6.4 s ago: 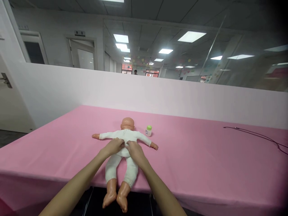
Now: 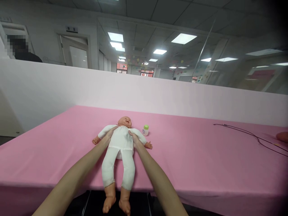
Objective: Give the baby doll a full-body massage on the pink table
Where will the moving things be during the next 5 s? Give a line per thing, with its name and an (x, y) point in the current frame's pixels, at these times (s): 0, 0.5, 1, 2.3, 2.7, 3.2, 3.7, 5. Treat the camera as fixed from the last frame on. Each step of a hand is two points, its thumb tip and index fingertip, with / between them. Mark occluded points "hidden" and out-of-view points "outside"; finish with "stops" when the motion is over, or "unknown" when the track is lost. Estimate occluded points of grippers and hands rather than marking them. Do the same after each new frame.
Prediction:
right hand: (129, 133)/(128, 130) (132, 136)/(130, 138) (131, 141)/(132, 145) (125, 119)/(126, 112) (117, 119)/(121, 110) (125, 116)/(129, 112) unknown

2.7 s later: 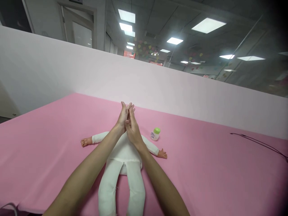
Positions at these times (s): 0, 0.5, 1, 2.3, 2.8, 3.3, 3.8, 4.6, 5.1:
left hand: (122, 102)/(133, 102) (130, 103)/(138, 109) (128, 117)/(127, 120) (126, 118)/(123, 127) (126, 118)/(123, 126) (127, 130)/(130, 119) (127, 131)/(129, 120) (125, 120)/(127, 120) (107, 136)/(107, 137)
right hand: (125, 120)/(129, 107) (134, 116)/(138, 109) unknown

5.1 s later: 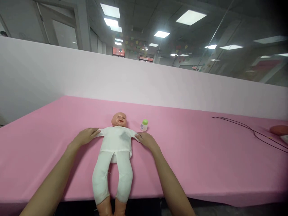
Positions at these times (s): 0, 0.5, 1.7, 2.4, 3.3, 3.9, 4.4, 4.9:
right hand: (137, 134)/(138, 140) (143, 138)/(150, 142) (134, 135)/(129, 131) (132, 137)/(127, 135) (132, 137)/(128, 134) (133, 132)/(132, 130) (133, 134)/(131, 130) (133, 134)/(130, 129)

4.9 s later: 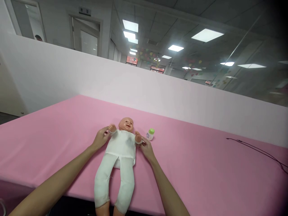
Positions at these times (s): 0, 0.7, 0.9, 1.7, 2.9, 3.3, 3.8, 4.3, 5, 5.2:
left hand: (111, 132)/(114, 129) (109, 128)/(109, 126) (113, 134)/(118, 131) (112, 129)/(111, 127) (116, 138)/(118, 134) (112, 128)/(111, 129) (114, 135)/(117, 132) (111, 129)/(108, 123) (96, 127)/(94, 126) (97, 125)/(96, 121)
right hand: (137, 142)/(136, 137) (139, 139)/(138, 138) (137, 144)/(134, 138) (138, 139)/(138, 140) (137, 145)/(133, 139) (138, 139)/(137, 139) (137, 142)/(135, 138) (140, 139)/(139, 137) (155, 141)/(155, 142) (156, 142)/(156, 141)

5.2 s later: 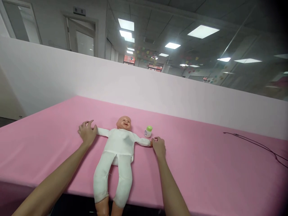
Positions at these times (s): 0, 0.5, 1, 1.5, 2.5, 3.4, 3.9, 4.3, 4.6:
left hand: (95, 124)/(93, 121) (138, 121)/(144, 125) (140, 118)/(151, 126) (131, 122)/(141, 127) (110, 140)/(114, 131) (92, 131)/(87, 133) (102, 125)/(100, 124) (112, 123)/(110, 128) (111, 129)/(110, 125)
right hand: (154, 138)/(154, 138) (146, 134)/(148, 127) (140, 135)/(142, 125) (127, 144)/(134, 128) (128, 143)/(129, 134) (152, 141)/(152, 145) (139, 139)/(143, 134) unknown

